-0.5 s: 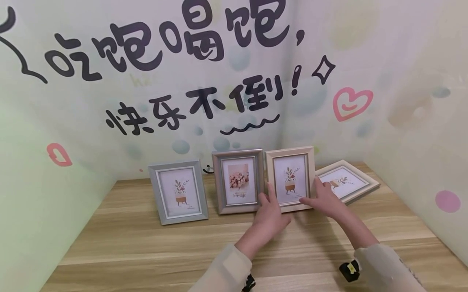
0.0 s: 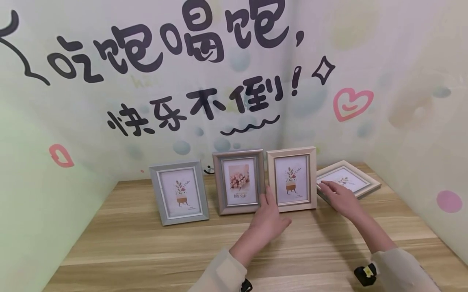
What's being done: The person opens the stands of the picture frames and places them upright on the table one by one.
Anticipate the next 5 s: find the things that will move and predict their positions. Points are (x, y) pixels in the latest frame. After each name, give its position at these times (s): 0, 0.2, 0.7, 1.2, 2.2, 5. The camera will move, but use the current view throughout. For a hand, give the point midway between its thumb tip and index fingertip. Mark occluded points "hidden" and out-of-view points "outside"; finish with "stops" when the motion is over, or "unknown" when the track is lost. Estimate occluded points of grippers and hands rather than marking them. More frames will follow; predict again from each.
cream picture frame with grey sides and plant print: (345, 182) (345, 183) (344, 185) (345, 190) (352, 200) (361, 206)
left hand: (277, 200) (277, 197) (286, 205) (293, 213) (313, 219) (330, 216)
right hand: (319, 184) (324, 195) (327, 204) (337, 213) (364, 225) unknown

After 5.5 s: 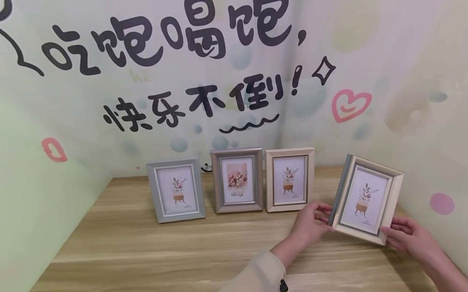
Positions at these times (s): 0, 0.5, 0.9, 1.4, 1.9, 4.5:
cream picture frame with grey sides and plant print: (366, 200) (360, 201) (356, 203) (357, 213) (350, 222) hidden
left hand: (331, 219) (324, 225) (322, 227) (323, 222) (336, 226) unknown

